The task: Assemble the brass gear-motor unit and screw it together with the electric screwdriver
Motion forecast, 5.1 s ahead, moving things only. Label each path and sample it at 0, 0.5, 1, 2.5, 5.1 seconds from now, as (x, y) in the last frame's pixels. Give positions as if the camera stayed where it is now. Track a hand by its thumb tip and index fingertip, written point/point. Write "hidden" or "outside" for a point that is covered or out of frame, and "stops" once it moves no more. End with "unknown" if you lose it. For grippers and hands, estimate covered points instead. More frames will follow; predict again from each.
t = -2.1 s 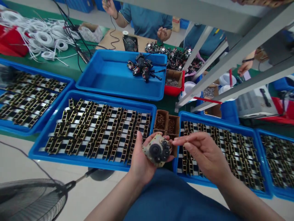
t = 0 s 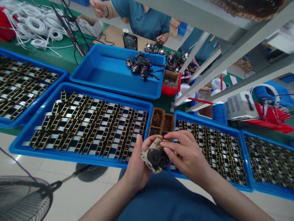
brass plate with black gears: (155, 157) (126, 153) (125, 157) (134, 168) hidden
left hand: (141, 134)/(160, 137) (111, 138)/(131, 136) (111, 143)/(128, 139) (113, 146)/(137, 144) unknown
right hand: (169, 148)/(163, 144) (161, 144)/(163, 143) (159, 146)/(160, 142) (148, 169)/(156, 163) unknown

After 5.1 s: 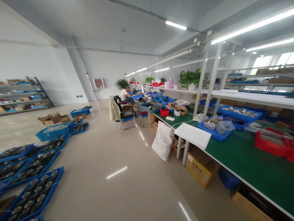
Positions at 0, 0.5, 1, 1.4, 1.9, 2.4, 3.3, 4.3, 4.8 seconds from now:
brass plate with black gears: hidden hidden (122, 108) (125, 99) (134, 95) (140, 94) (142, 100) (136, 100) (137, 100)
brass plate with silver motor: hidden hidden hidden hidden hidden (139, 91) (141, 100) (135, 98) (137, 98)

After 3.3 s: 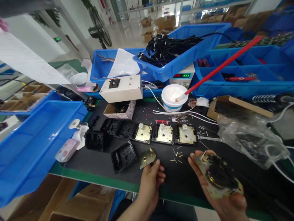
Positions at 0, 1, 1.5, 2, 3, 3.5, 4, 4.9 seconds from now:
brass plate with black gears: (218, 175) outside outside outside outside outside outside outside
brass plate with silver motor: (147, 158) outside outside outside outside outside outside outside
left hand: (159, 160)/(158, 165) outside outside outside outside outside outside outside
right hand: (243, 200)/(212, 154) outside outside outside/(182, 211) outside/(184, 220) outside outside outside

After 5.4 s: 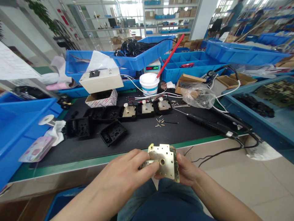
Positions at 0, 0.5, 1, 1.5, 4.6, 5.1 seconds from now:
brass plate with black gears: (175, 163) (173, 163) (171, 158) (170, 162) hidden (148, 138)
brass plate with silver motor: (162, 161) (161, 161) (161, 157) (159, 157) hidden (142, 138)
left hand: (141, 170)/(160, 170) (147, 169)/(164, 162) (166, 176)/(169, 149) (155, 168)/(155, 142) unknown
right hand: (177, 157)/(155, 156) (177, 158)/(156, 155) (175, 159)/(158, 143) (176, 156)/(157, 148) unknown

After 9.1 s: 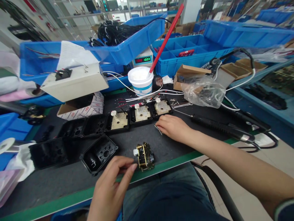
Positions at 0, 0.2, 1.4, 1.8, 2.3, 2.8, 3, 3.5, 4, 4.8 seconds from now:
brass plate with black gears: (149, 157) (149, 157) (149, 157) (149, 157) (149, 157) (149, 157) (149, 157) (144, 151) (149, 151) (152, 148)
brass plate with silver motor: (140, 156) (140, 156) (140, 156) (140, 156) (140, 156) (140, 156) (140, 156) (137, 153) (143, 157) (148, 155)
small metal screw: hidden hidden (167, 143) (148, 142) (147, 144) hidden hidden hidden hidden hidden
left hand: (135, 167)/(134, 165) (128, 156)/(127, 154) (141, 137)/(140, 137) (143, 143)/(143, 147) (144, 145)/(143, 149) (142, 140)/(143, 145) (147, 163)/(146, 136) (150, 156)/(148, 136) (152, 140)/(152, 132) (156, 134)/(155, 133)
right hand: (159, 127)/(158, 127) (154, 124)/(151, 127) (169, 143)/(169, 141) (150, 142)/(150, 141) (150, 143)/(149, 145) (166, 143)/(160, 137) (177, 134)/(174, 133) (169, 133)/(166, 133) (163, 133)/(162, 134) (173, 142)/(172, 141)

